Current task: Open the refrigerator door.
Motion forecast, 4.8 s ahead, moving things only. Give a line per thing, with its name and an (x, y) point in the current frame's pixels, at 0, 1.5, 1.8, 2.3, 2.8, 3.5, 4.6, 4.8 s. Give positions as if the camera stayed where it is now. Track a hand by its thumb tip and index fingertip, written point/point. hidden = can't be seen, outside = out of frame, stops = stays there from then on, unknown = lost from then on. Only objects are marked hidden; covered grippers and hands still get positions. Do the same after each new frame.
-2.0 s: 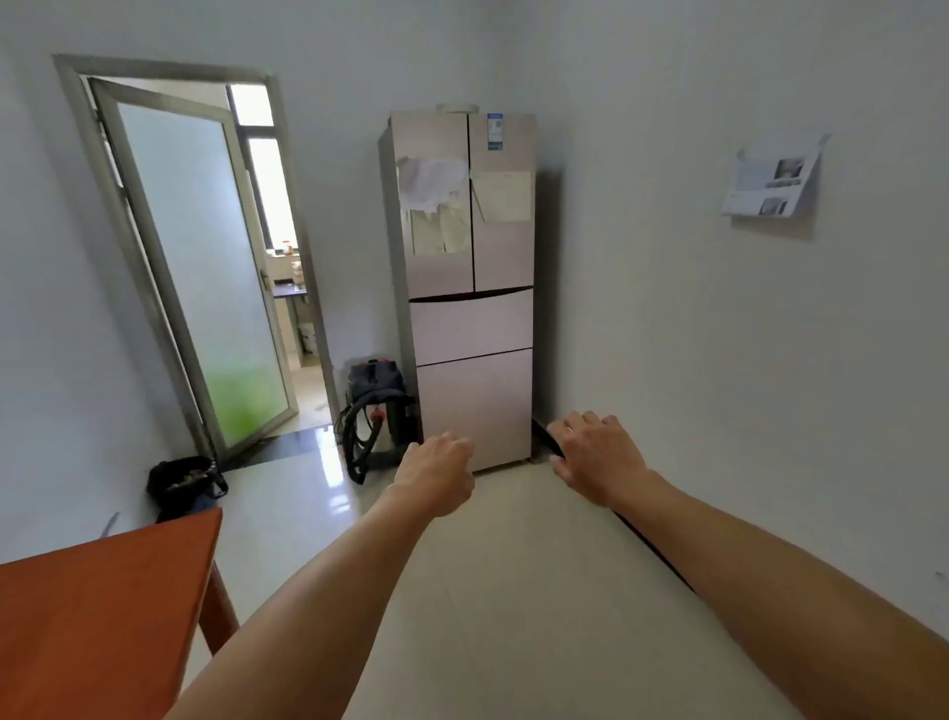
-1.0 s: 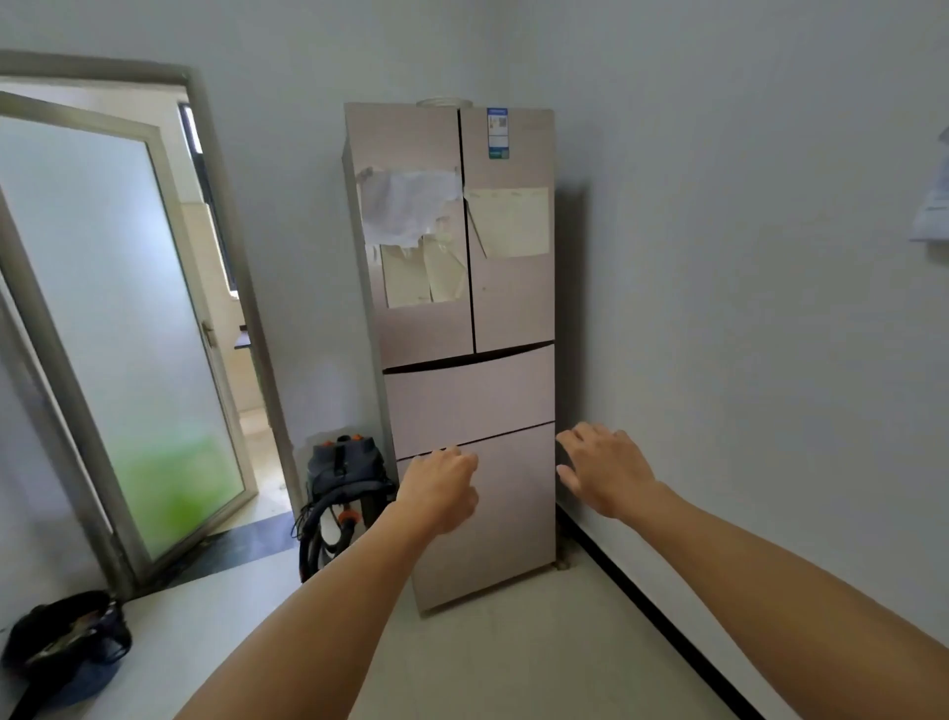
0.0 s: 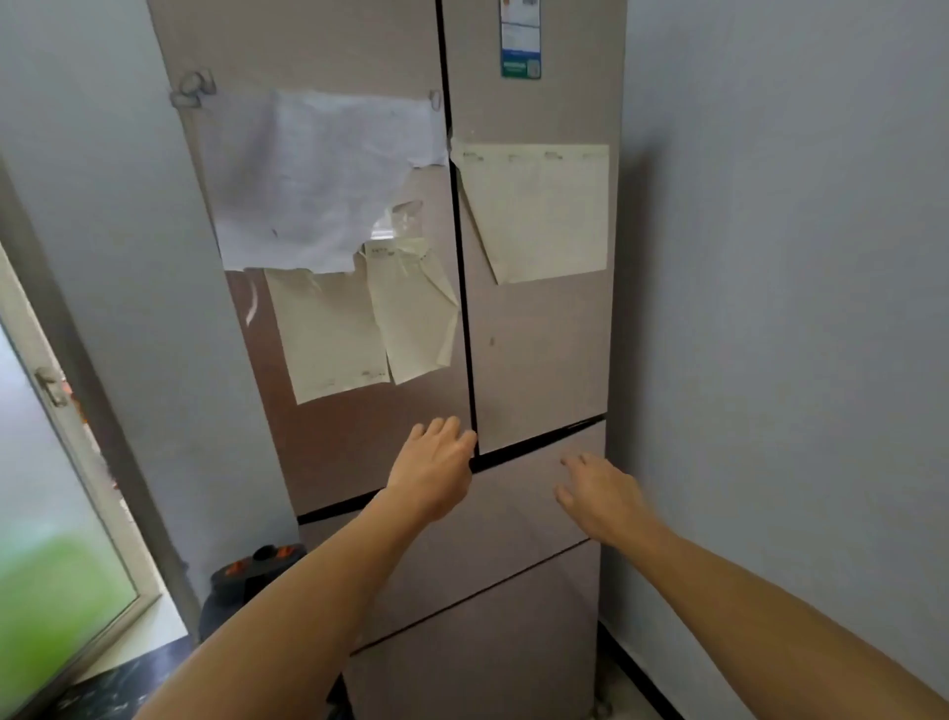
pinkish refrigerator door with blue label and one yellow sheet: (534, 208) (572, 245) (606, 230) (707, 188) (751, 198) (754, 193) (615, 279) (615, 279)
pinkish refrigerator door with torn white and yellow papers: (334, 238) (334, 238) (334, 238) (334, 238) (334, 238) (334, 238) (291, 260) (289, 260)
left hand: (462, 454)/(463, 446) (536, 406)/(547, 386) (530, 380)/(530, 354) (573, 287)/(558, 259) (692, 268)/(679, 265) (736, 276)/(732, 245) (382, 461)/(396, 467) (380, 462)/(395, 465)
right hand: (558, 480)/(564, 457) (563, 437)/(555, 447) (632, 452)/(639, 435) (646, 439)/(632, 408) (708, 400)/(692, 374) (743, 392)/(726, 360) (449, 360)/(448, 324) (445, 361)/(445, 326)

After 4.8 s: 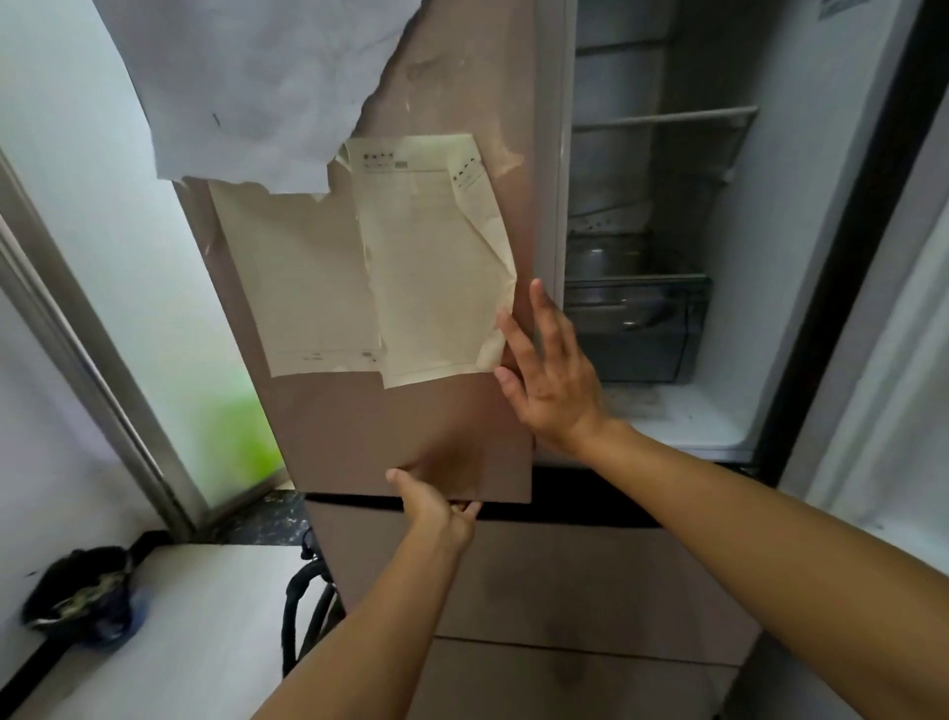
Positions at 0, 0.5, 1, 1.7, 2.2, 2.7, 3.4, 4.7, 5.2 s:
pinkish refrigerator door with torn white and yellow papers: (356, 171) (350, 164) (318, 202) (94, 185) (105, 195) (100, 209) stops
clear plastic crisper drawer: (626, 333) (626, 333) (626, 333) (626, 333) (626, 333) (626, 333) (535, 334) (534, 401) (528, 414)
left hand: (396, 466)/(434, 467) (391, 484)/(428, 485) (250, 576)/(298, 590) outside outside outside (445, 310)/(454, 282) (418, 372)/(433, 343) (419, 391)/(433, 335)
right hand: (495, 363)/(501, 307) (468, 406)/(471, 338) (298, 629)/(294, 528) (235, 570)/(283, 525) (129, 568)/(182, 541) (282, 532)/(312, 482) (619, 325)/(610, 285) (657, 375)/(637, 357) (647, 395)/(634, 336)

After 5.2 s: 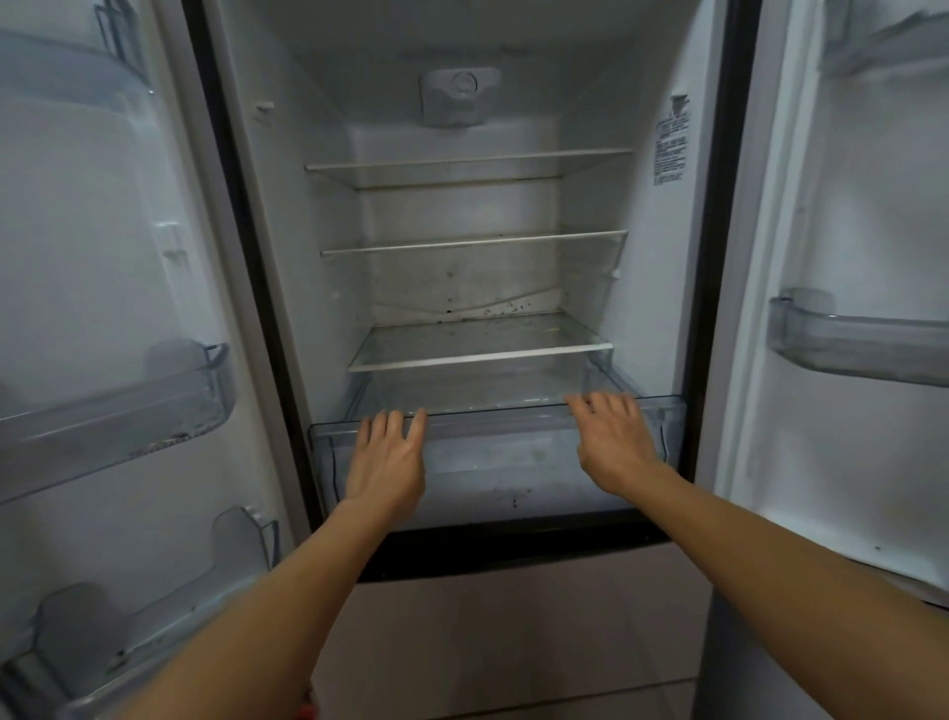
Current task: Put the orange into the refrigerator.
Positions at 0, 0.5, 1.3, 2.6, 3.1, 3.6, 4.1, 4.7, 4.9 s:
left hand: (408, 458)/(416, 408) (362, 706)/(352, 675) unknown
right hand: (590, 438)/(574, 394) (521, 585)/(510, 556) unknown

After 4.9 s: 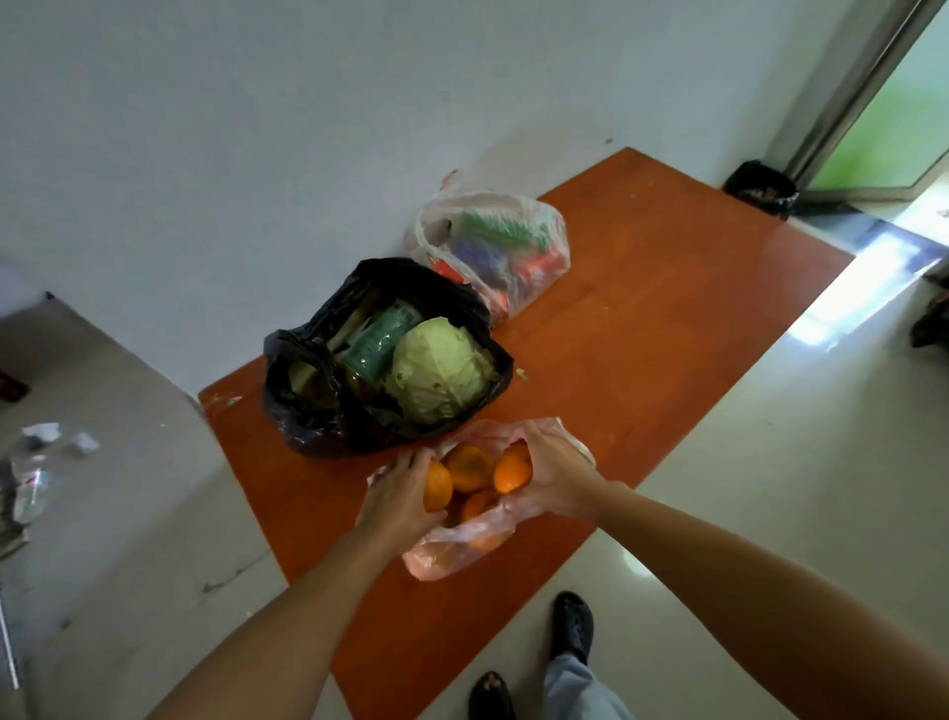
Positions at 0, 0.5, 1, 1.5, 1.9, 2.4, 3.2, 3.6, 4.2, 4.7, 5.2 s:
orange: (433, 484) (410, 475) (593, 388) outside outside outside outside outside outside outside outside
orange: (515, 468) (498, 416) (737, 379) outside outside outside hidden hidden outside outside outside
left hand: (448, 514)/(435, 456) (425, 496)/(414, 429) (601, 421)/(606, 343) outside outside outside outside outside outside outside outside
right hand: (501, 504)/(509, 440) (476, 450)/(496, 407) (709, 405)/(726, 329) outside outside outside unknown

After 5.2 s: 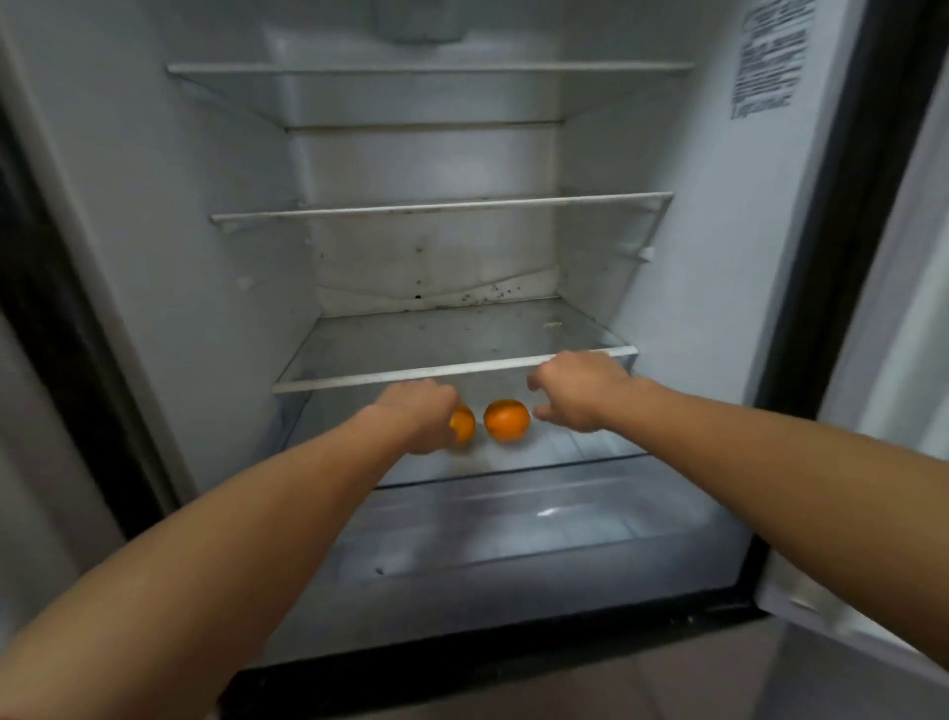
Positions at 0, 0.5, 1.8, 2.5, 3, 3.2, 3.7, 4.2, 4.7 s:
left hand: (455, 425)/(442, 415) (377, 507)/(366, 497) unknown
right hand: (535, 403)/(535, 384) (510, 489)/(515, 454) unknown

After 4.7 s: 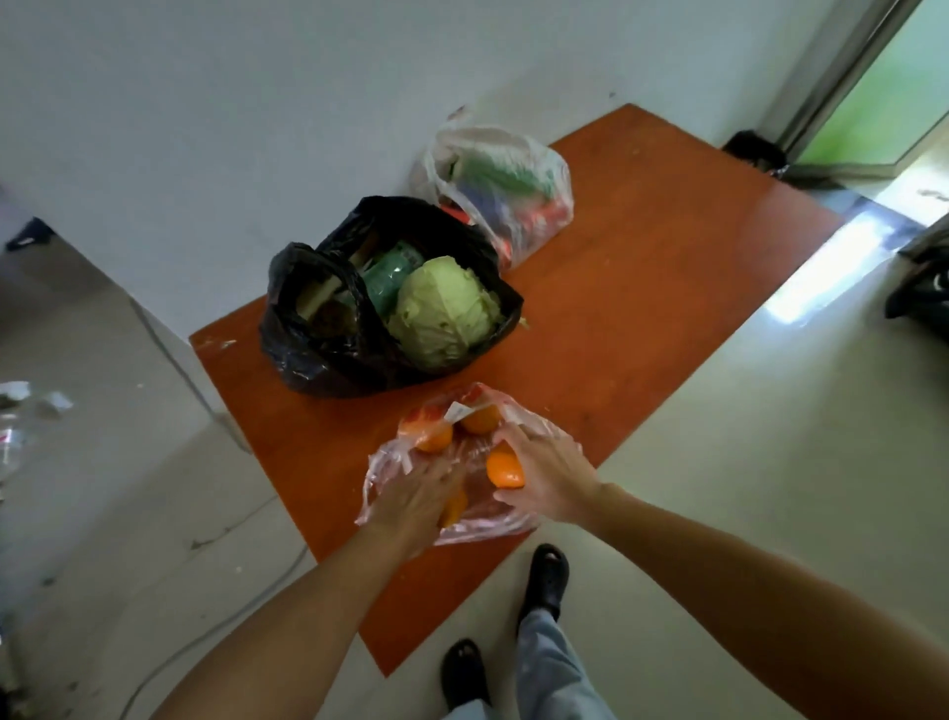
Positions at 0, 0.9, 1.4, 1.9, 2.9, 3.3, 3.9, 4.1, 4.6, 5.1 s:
orange: (451, 502) outside outside outside outside outside outside outside outside outside
orange: (506, 466) outside outside outside outside outside outside outside outside outside
left hand: (433, 513)/(465, 456) (943, 353)/outside outside outside outside outside outside outside outside outside
right hand: (493, 494)/(493, 437) outside outside outside outside outside outside outside outside outside

